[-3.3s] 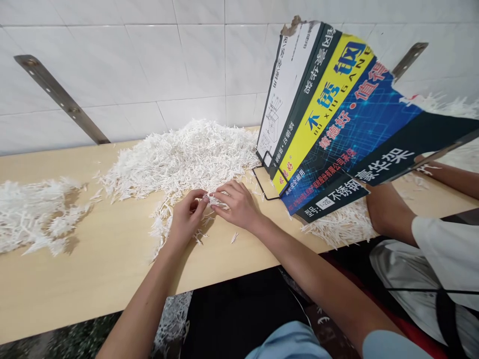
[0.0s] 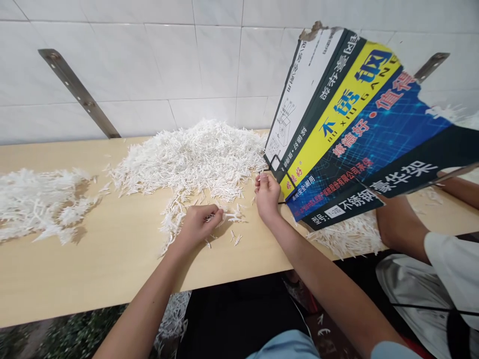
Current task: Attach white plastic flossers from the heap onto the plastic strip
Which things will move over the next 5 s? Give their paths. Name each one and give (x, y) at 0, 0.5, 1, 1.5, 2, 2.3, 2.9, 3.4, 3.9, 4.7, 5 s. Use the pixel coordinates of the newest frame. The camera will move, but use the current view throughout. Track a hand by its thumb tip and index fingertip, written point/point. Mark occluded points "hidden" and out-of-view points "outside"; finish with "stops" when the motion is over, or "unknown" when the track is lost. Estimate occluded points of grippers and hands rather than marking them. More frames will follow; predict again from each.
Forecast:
left hand: (223, 209)/(214, 223) (214, 200)/(221, 211) (209, 211)/(215, 201) (216, 198)/(216, 206) (226, 207)/(223, 214) (227, 213)/(220, 222) (221, 214)/(211, 224) (220, 211)/(211, 224) (220, 214)/(205, 224) (213, 212)/(198, 224) (215, 213)/(200, 223)

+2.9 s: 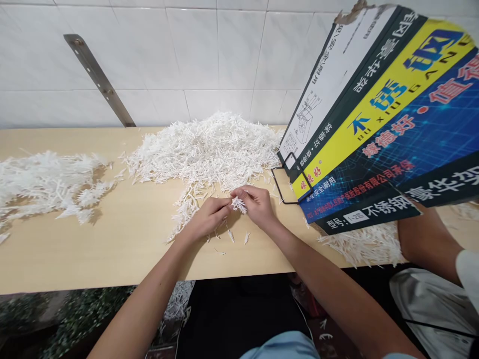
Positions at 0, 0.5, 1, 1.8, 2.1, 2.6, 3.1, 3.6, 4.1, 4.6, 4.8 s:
white branched plastic strip: (206, 213) (205, 212) (203, 213) (201, 211) (200, 211) (182, 212) (61, 192) (191, 227) (239, 278) (268, 275) (215, 298)
left hand: (232, 209)/(221, 217) (231, 206)/(221, 217) (231, 208)/(215, 217) (223, 205)/(208, 216) (225, 206)/(210, 216) (208, 204)/(190, 218) outside/(6, 190) (101, 170)/(135, 174) (254, 295)/(247, 283) (214, 255)/(225, 256) (189, 240)/(202, 247)
right hand: (238, 187)/(233, 196) (234, 193)/(227, 189) (254, 176)/(248, 184) (248, 178)/(244, 182) (232, 195)/(227, 199) (246, 183)/(241, 174) (215, 252)/(198, 234) (153, 251)/(156, 231) (248, 230)/(237, 241) (283, 284)/(270, 279) (292, 308)/(272, 308)

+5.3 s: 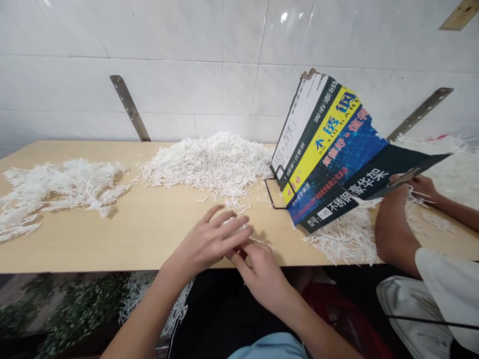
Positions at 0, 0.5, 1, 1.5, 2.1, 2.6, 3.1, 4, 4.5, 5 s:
white branched plastic strip: (243, 244) (232, 236) (240, 232) (235, 240) (218, 247) (218, 248) (216, 248) (217, 245) (215, 243) (216, 239)
left hand: (232, 234)/(245, 231) (218, 264)/(215, 247) (242, 252)/(250, 260) (233, 226)/(230, 231) (218, 212)/(211, 227) (220, 222)/(219, 232) (217, 218)/(218, 224) (216, 213)/(217, 224) (215, 210)/(209, 221) (218, 208)/(215, 200)
right hand: (233, 246)/(231, 255) (243, 224)/(234, 230) (252, 234)/(243, 244) (243, 236)/(237, 239) (236, 231)/(232, 220) (229, 199)/(226, 204) (239, 189)/(234, 190) (232, 195)/(225, 193) (246, 185)/(247, 183) (229, 204)/(229, 199)

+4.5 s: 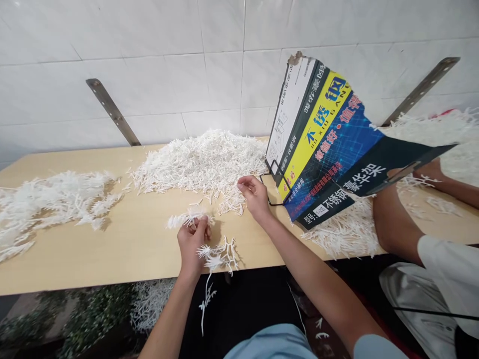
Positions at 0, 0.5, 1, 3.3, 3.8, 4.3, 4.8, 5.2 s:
white branched plastic strip: (210, 249) (210, 245) (213, 249) (114, 306) (212, 240) stops
left hand: (208, 215)/(202, 226) (209, 213)/(208, 203) (216, 218)/(216, 224) (108, 288)/(116, 295) (220, 213)/(208, 231) (219, 221)/(208, 240) (218, 221)/(205, 239) (217, 216)/(209, 235)
right hand: (238, 185)/(239, 183) (220, 208)/(221, 202) (218, 210)/(214, 212) (231, 198)/(231, 184) (221, 205)/(218, 201) (237, 189)/(234, 187) (244, 187)/(239, 193) (216, 211)/(219, 216)

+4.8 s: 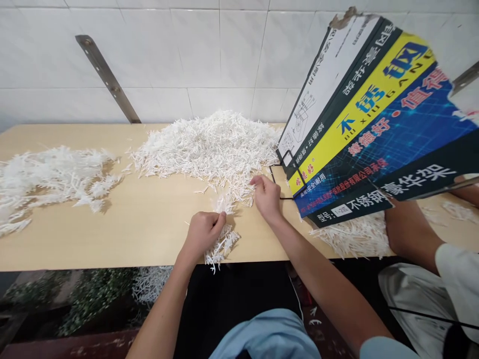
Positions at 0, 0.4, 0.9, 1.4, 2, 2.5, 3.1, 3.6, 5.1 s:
left hand: (224, 212)/(210, 231) (224, 207)/(215, 227) (224, 208)/(212, 229) (223, 207)/(212, 226) (227, 212)/(217, 228) (228, 214)/(217, 232) (230, 216)/(224, 231) (227, 212)/(215, 230) (234, 213)/(219, 230)
right hand: (254, 178)/(247, 184) (223, 202)/(225, 207) (253, 177)/(250, 175) (241, 182)/(241, 194) (226, 204)/(225, 198) (266, 174)/(265, 179) (244, 182)/(241, 187) (244, 181)/(241, 190) (242, 188)/(239, 196)

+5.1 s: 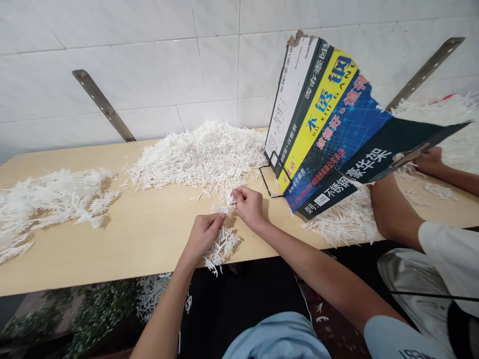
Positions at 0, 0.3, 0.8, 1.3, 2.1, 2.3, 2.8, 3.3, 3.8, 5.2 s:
left hand: (227, 214)/(215, 231) (217, 215)/(209, 234) (218, 211)/(225, 214) (223, 222)/(226, 229) (219, 218)/(224, 223) (217, 212)/(223, 217) (221, 219)/(228, 222) (218, 214)/(222, 219) (209, 213)/(215, 217) (207, 217)/(204, 209)
right hand: (234, 190)/(232, 197) (251, 178)/(245, 186) (226, 195)/(218, 189) (250, 174)/(244, 184) (248, 174)/(245, 175) (228, 200)/(223, 198) (239, 183)/(239, 195) (236, 185)/(224, 189) (230, 188)/(226, 181) (220, 201)/(218, 208)

